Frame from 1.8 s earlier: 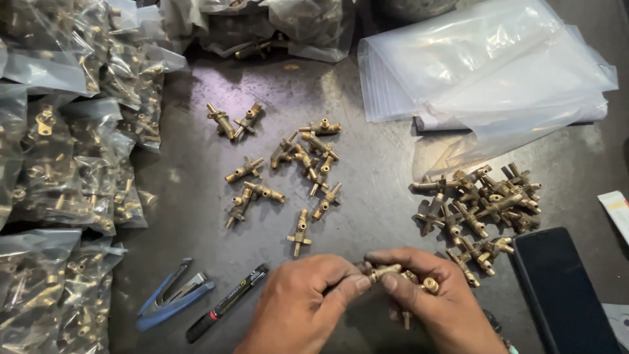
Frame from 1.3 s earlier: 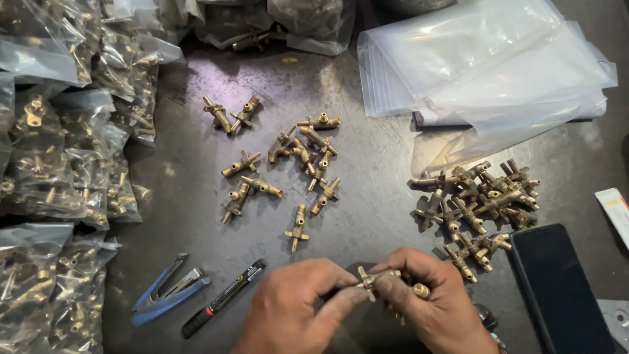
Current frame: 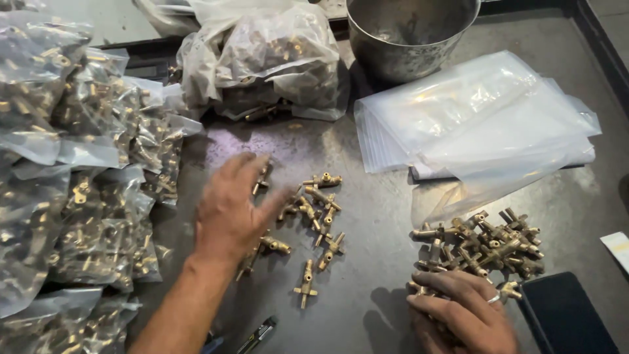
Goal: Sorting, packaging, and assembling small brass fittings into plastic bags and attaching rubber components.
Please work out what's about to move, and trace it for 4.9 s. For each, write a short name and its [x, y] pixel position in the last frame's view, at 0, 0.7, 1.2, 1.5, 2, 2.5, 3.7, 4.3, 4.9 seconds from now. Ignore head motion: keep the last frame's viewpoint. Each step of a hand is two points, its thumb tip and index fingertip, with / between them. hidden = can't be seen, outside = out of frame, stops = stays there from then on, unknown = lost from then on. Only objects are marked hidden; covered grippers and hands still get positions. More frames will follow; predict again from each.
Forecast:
bunch of brass valve fittings: [307, 221] [307, 221] [307, 221] [311, 216] [308, 243] [296, 246] [281, 228] stops
large clear plastic bag: [496, 169] [496, 169] [496, 169] [496, 169] [496, 169] [496, 169] [500, 160] [554, 286] [459, 306]
left hand: [291, 190]/[264, 154] [267, 139]/[258, 111] [309, 147]/[300, 134] [339, 177]/[323, 143] [341, 286]/[333, 234] [318, 295]/[313, 226] [268, 304]/[261, 274] [365, 329]/[356, 252] [396, 280]/[381, 230]
right hand: [414, 314]/[416, 297] [411, 317]/[411, 304] [416, 323]/[410, 300] [414, 316]/[409, 295] [410, 315]/[404, 300] [410, 318]/[406, 302] [458, 189]/[494, 155] [510, 338]/[531, 347] outside

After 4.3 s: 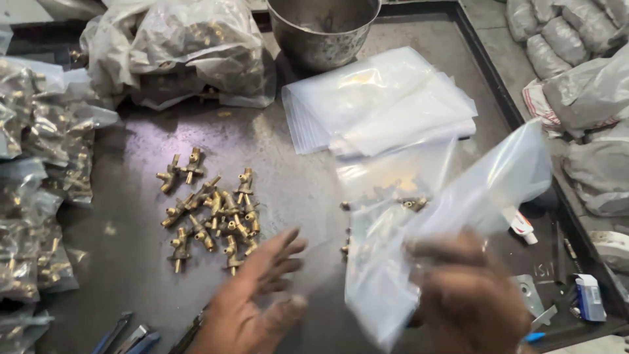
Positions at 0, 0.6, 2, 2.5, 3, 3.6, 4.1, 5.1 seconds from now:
large clear plastic bag: [442, 226] [378, 265] [329, 278] [268, 310] [250, 345] [155, 307] [143, 293] hidden
small clear plastic bag: hidden hidden hidden hidden hidden hidden [257, 182] [276, 147]
left hand: [297, 296]/[287, 232] [326, 252]/[310, 211] [293, 265]/[287, 272] [215, 344]/[233, 322] [184, 299]/[157, 331] [22, 230]/[65, 251] [3, 184]/[51, 174] unknown
right hand: [416, 275]/[430, 277] outside [306, 174]/[309, 123] [284, 176]/[261, 125] [232, 241]/[253, 254] [291, 224]/[285, 131] [280, 257]/[268, 242] [287, 234]/[250, 216]

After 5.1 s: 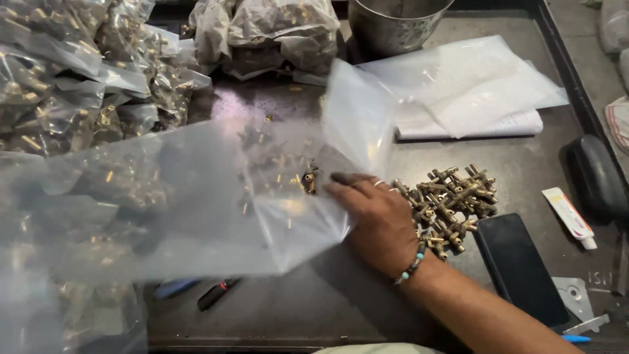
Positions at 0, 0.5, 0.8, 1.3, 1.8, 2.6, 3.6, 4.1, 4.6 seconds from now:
large clear plastic bag: hidden hidden hidden [226, 313] [253, 321] outside hidden hidden hidden
small clear plastic bag: [356, 123] [291, 148] [282, 155] [305, 155] [303, 148] [324, 142] [322, 270] [332, 244] [353, 232]
right hand: [353, 204]/[324, 182] [320, 231]/[325, 182] [303, 191]/[314, 176] [342, 177]/[340, 174] [362, 132]/[363, 133] [370, 147]/[370, 151] [382, 216]/[360, 230] [412, 242]/[422, 212] [359, 253]/[360, 227]

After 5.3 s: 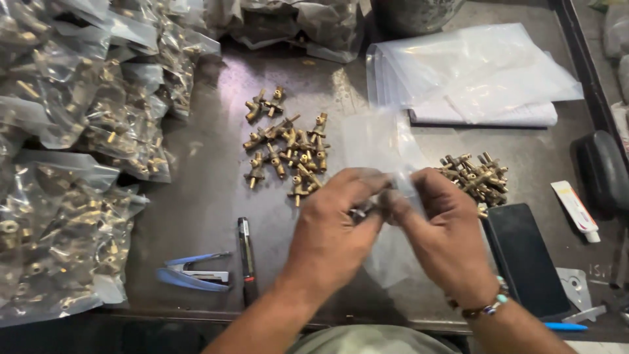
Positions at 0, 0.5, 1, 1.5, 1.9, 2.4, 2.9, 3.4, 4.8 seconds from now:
bunch of brass valve fittings: [290, 155] [298, 155] [310, 156] [313, 153] [275, 148] [355, 152] [354, 169] [356, 170] [385, 128]
brass valve fitting: hidden hidden hidden hidden [302, 187] [302, 187] [302, 187] [302, 187] [320, 146]
small clear plastic bag: [388, 187] [416, 201] [414, 233] [483, 179] [379, 131] [420, 167] [413, 171] [412, 170] [397, 133]
left hand: [383, 210]/[386, 180] [305, 143]/[287, 120] [337, 196]/[321, 138] [325, 158]/[314, 136] [284, 117]/[282, 118] [364, 139]/[355, 122] [331, 159]/[318, 133] [325, 162]/[320, 156] [310, 162]/[304, 150]
right hand: [394, 198]/[394, 198] [473, 172]/[501, 161] [430, 215]/[419, 194] [505, 150]/[499, 118] [336, 186]/[335, 145] [366, 184]/[356, 134] [374, 178]/[368, 127] [378, 178]/[374, 129] [427, 143]/[438, 73]

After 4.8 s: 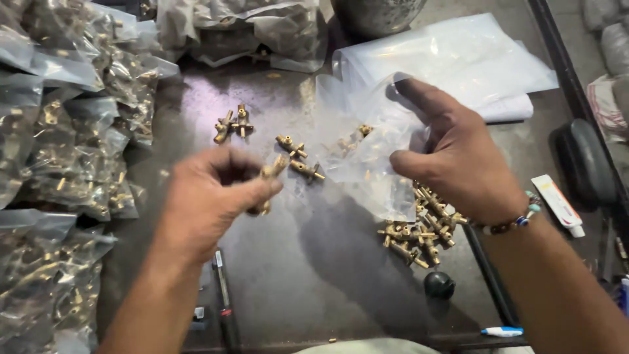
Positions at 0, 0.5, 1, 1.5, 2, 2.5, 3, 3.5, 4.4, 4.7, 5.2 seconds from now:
bunch of brass valve fittings: [354, 143] [364, 144] [362, 149] [367, 147] [367, 147] [371, 148] [375, 149] [375, 156] [373, 151] [373, 147] [373, 142]
few brass valve fittings: [233, 124] [233, 124] [296, 155] [306, 167] [299, 174] [396, 74] hidden hidden hidden hidden hidden
brass valve fitting: hidden hidden hidden [272, 59] [272, 59] [271, 63] [269, 67] [268, 70] [319, 105] [401, 138] hidden
small clear plastic bag: [366, 148] [366, 155] [370, 151] [375, 153] [374, 152] [400, 175] [380, 151] [375, 156] [381, 152] [405, 158] [390, 139]
left hand: [275, 185]/[269, 173] [268, 61]/[269, 47] [329, 188]/[314, 143] [326, 177]/[309, 156] [314, 171]/[301, 166] [443, 55]/[408, 71] [309, 79]/[310, 94] [272, 70]/[266, 59] [322, 112]/[319, 92] [403, 136]/[401, 120] [352, 166]/[342, 158]
right hand: [396, 157]/[403, 82] [405, 156]/[416, 82] [412, 154]/[419, 91] [408, 154]/[414, 92] [405, 154]/[413, 91] [400, 160]/[403, 96] [421, 151]/[427, 75] [416, 168]/[430, 116] [407, 167]/[433, 105] [402, 171]/[429, 99] [426, 114]/[475, 79]

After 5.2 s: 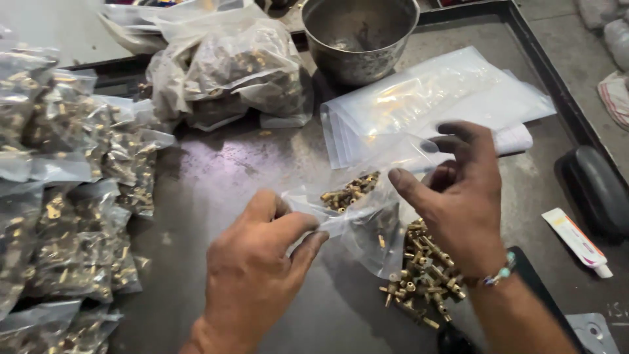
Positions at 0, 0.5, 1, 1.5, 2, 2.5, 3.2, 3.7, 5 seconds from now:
bunch of brass valve fittings: [351, 193] [321, 199] [261, 193] [264, 195] [264, 195] [264, 195] [264, 195] [264, 195] [225, 144]
small clear plastic bag: [359, 202] [294, 168] [222, 200] [225, 174] [225, 174] [225, 174] [225, 174] [225, 174] [200, 129]
small cluster of dark brass fittings: hidden hidden [100, 94] [100, 94] [109, 63] [119, 31] [100, 56] hidden hidden
left hand: [323, 237]/[313, 228] [204, 136]/[203, 152] [239, 228]/[169, 161] [200, 177]/[202, 162] [140, 104]/[144, 91] [121, 37]/[113, 20] [120, 68]/[111, 59] [141, 86]/[128, 63] [206, 156]/[187, 127]
right hand: [394, 170]/[439, 127] [359, 77]/[370, 83] [243, 235]/[251, 237] [265, 286]/[265, 246] [294, 302]/[289, 274] [308, 302]/[289, 291] [284, 300]/[277, 275] [290, 312]/[283, 284] [290, 333]/[276, 317]

